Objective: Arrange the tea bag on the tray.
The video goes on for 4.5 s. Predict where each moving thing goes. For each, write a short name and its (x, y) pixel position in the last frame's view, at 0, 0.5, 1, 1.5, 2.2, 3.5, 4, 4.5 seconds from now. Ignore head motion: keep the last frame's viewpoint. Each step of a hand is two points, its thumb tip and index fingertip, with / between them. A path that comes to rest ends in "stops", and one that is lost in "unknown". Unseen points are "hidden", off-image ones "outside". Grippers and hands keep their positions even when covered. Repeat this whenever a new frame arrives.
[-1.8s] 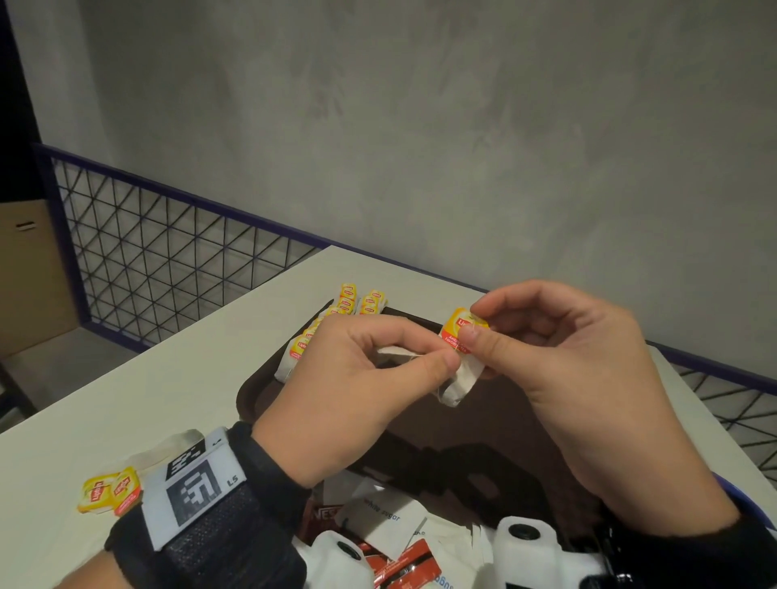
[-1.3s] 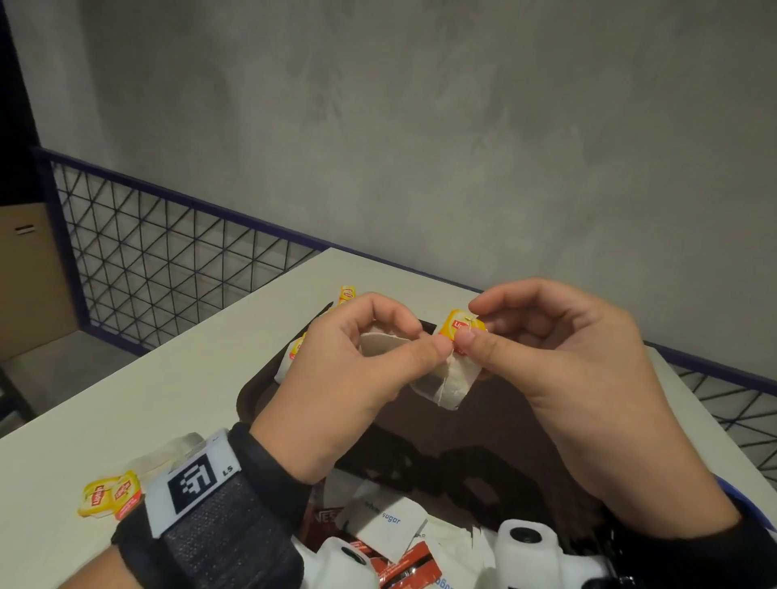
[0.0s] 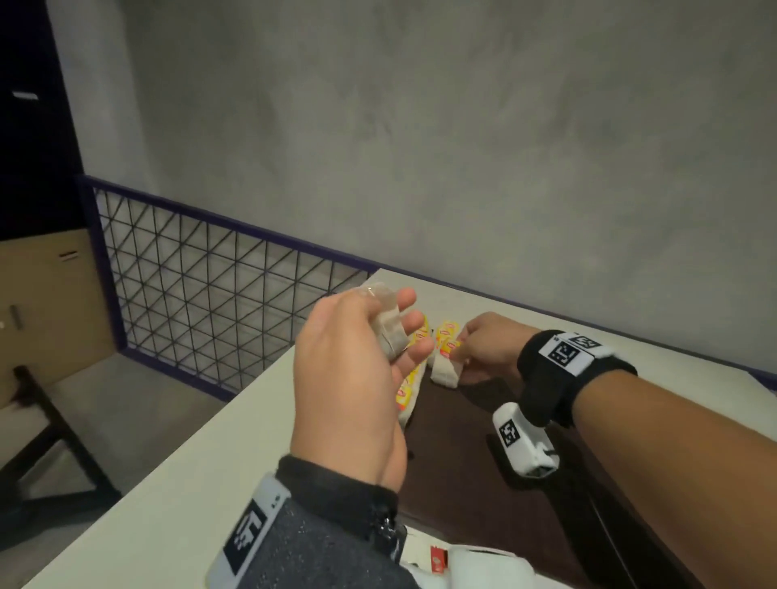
tea bag with yellow tag: (387, 322) (396, 325) (486, 341) (643, 418) (564, 354) (596, 442) (613, 458) (611, 470)
left hand: (375, 302)/(393, 287) (389, 307)/(406, 294) (489, 321)/(500, 313) (629, 399)/(637, 392) (550, 321)/(563, 330) (624, 400)/(626, 420) (648, 424)/(655, 456) (622, 413)/(656, 464)
right hand: (453, 361)/(455, 354) (443, 379)/(451, 360) (554, 382)/(542, 356) (659, 547)/(584, 460) (638, 512)/(589, 516) (688, 448)/(652, 426) (695, 449)/(631, 384) (675, 459)/(629, 408)

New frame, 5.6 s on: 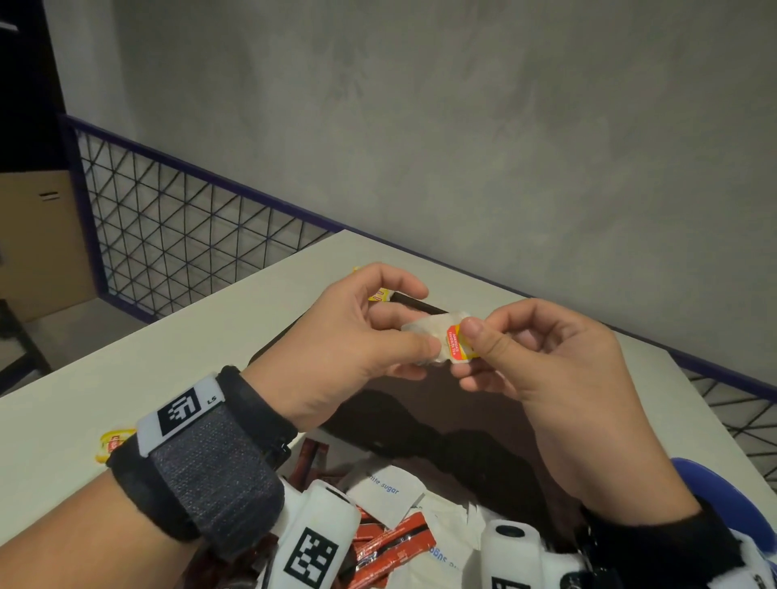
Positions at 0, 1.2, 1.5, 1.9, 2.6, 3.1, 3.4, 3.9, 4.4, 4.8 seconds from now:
tea bag with yellow tag: (438, 338) (460, 339) (461, 340) (460, 341) (446, 346) (439, 335) (445, 342) (435, 309) (442, 300) (443, 301)
left hand: (441, 355)/(427, 300) (450, 350)/(455, 341) (452, 358)/(454, 350) (452, 360)/(452, 357) (448, 345)/(443, 332) (445, 336)/(443, 309) (441, 323)/(453, 323) (427, 299)/(436, 301) (456, 311)/(418, 279) (445, 351)/(447, 309)
right hand: (471, 327)/(477, 336) (479, 324)/(481, 331) (472, 322)/(481, 334) (463, 324)/(477, 336) (464, 327)/(479, 335) (471, 327)/(461, 338) (475, 323)/(468, 330) (450, 336)/(439, 342) (464, 324)/(458, 324) (468, 322)/(459, 321)

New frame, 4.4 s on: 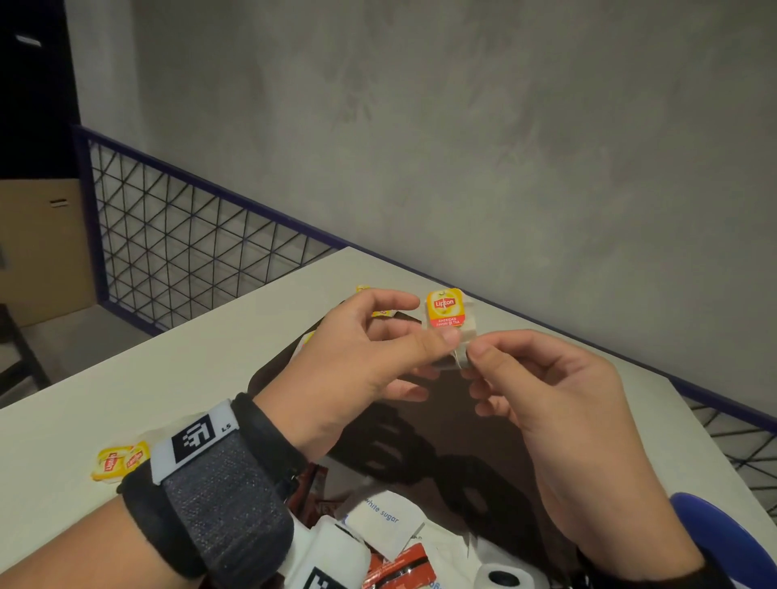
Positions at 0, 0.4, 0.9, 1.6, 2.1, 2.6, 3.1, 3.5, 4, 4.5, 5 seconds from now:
tea bag with yellow tag: (450, 330) (452, 331) (442, 333) (458, 352) (382, 333) (363, 331) stops
tea bag with yellow tag: hidden hidden hidden hidden hidden hidden hidden hidden hidden (220, 454) (347, 385)
tea bag with yellow tag: hidden hidden hidden hidden hidden hidden hidden hidden hidden (214, 513) (325, 447)
left hand: (463, 339)/(424, 303) (450, 378)/(452, 335) (456, 372)/(467, 355) (465, 392)/(462, 390) (292, 210)/(294, 217) (239, 223)/(235, 233) (171, 199)/(163, 208) (119, 193)/(115, 199) (139, 188)/(137, 199) (162, 192)/(159, 204) (276, 227)/(270, 242)
right hand: (470, 351)/(464, 351) (473, 350)/(465, 348) (466, 357)/(458, 360) (478, 354)/(458, 355) (384, 335)/(402, 338) (365, 334)/(375, 332) (174, 433)/(196, 389) (67, 553)/(65, 432) (109, 527)/(142, 486) (157, 507)/(186, 467) (300, 417)/(300, 371)

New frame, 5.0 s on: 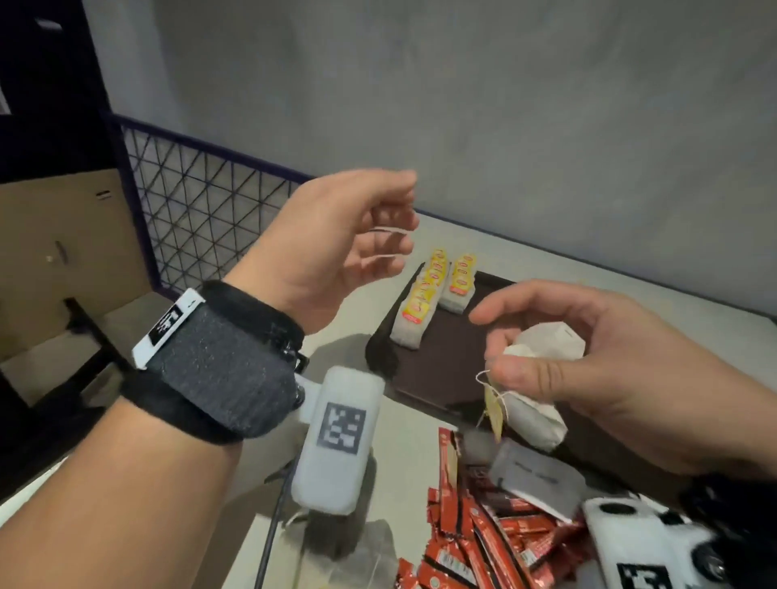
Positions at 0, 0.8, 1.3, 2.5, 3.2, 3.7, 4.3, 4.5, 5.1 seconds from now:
tea bag with yellow tag: (546, 349) (768, 268) (755, 269) (625, 225) (601, 264) (673, 341) (673, 353) (681, 344) (645, 344)
tea bag with yellow tag: (534, 417) (591, 307) (556, 337) (503, 287) (495, 302) (509, 325) (527, 355) (534, 351) (527, 317)
left hand: (415, 182)/(408, 200) (622, 295)/(628, 288) (634, 288)/(608, 309) (538, 208)/(547, 226) (554, 231)/(547, 255) (606, 306)/(602, 325) (606, 299)/(609, 344) (596, 284)/(622, 345) (598, 335)/(595, 338)
right hand: (499, 387)/(476, 337) (644, 318)/(645, 295) (643, 287)/(644, 299) (574, 352)/(553, 364) (594, 336)/(572, 321) (652, 289)/(624, 284) (627, 322)/(613, 257) (633, 319)/(624, 285) (603, 306)/(600, 318)

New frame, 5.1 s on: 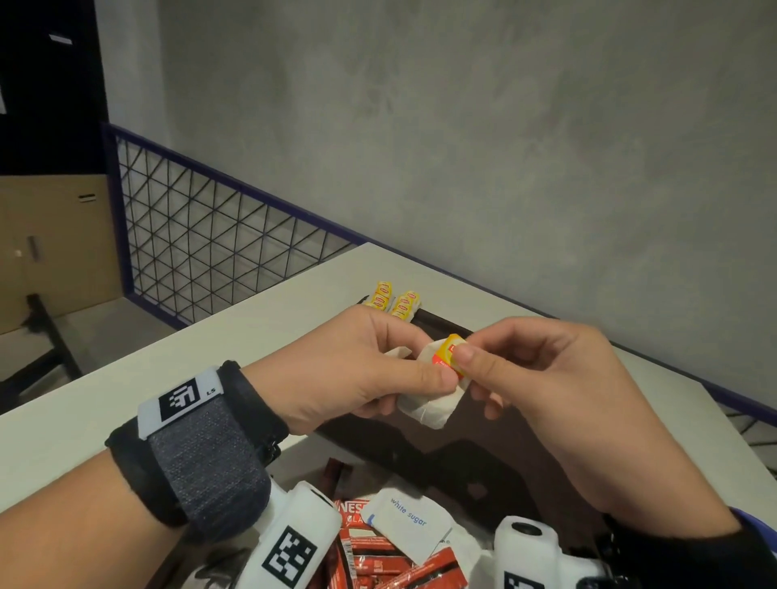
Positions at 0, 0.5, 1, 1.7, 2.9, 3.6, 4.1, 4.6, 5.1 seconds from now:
tea bag with yellow tag: (435, 386) (464, 360) (457, 364) (451, 358) (383, 332) stops
tea bag with yellow tag: (396, 355) (397, 352) (398, 349) hidden (286, 281) (324, 300) (360, 385) (405, 490) (479, 442)
left hand: (455, 378)/(454, 381) (462, 365)/(454, 357) (454, 359)/(451, 370) (446, 346)/(446, 365) (289, 234)/(292, 242) (332, 261)/(345, 260) (530, 378)/(547, 364) (437, 341)/(450, 337) (493, 392)/(491, 402)
right hand: (456, 350)/(452, 362) (480, 339)/(469, 348) (462, 344)/(467, 342) (455, 334)/(465, 335) (388, 334)/(392, 314) (408, 286)/(412, 280) (476, 447)/(486, 405) (413, 506)/(428, 474) (498, 432)/(487, 436)

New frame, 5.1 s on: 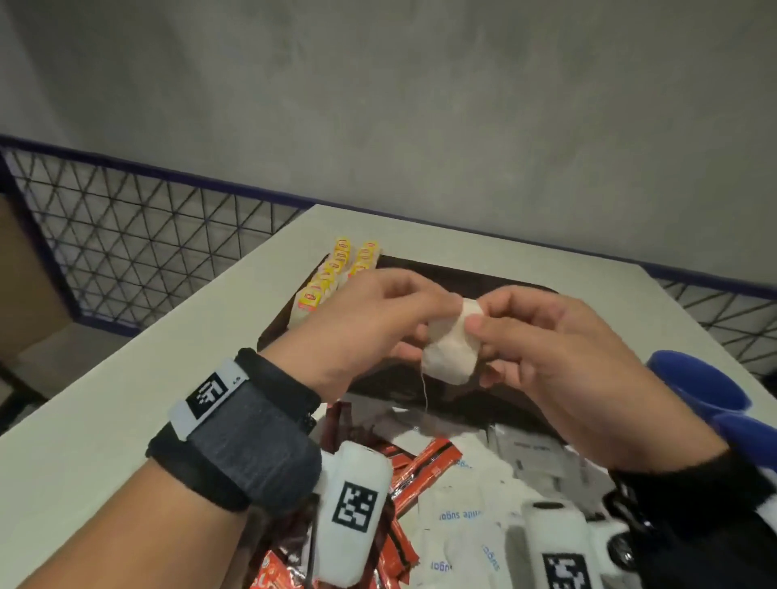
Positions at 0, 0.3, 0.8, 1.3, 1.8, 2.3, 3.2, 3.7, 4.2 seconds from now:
tea bag with yellow tag: (452, 344) (491, 359) (474, 281) (421, 257) (431, 282) (474, 355) (478, 368) (473, 369) (495, 353)
left hand: (455, 300)/(455, 309) (490, 344)/(489, 355) (471, 288)/(466, 296) (415, 238)/(421, 257) (437, 256)/(432, 275) (505, 340)/(482, 355) (505, 347)/(492, 370) (474, 355)/(491, 373) (488, 365)/(478, 323)
right hand: (464, 329)/(457, 337) (509, 356)/(492, 351) (487, 373)/(468, 380) (509, 364)/(477, 349) (537, 346)/(499, 338) (521, 345)/(518, 340) (533, 366)/(504, 333) (518, 368)/(498, 333) (530, 351)/(507, 346)

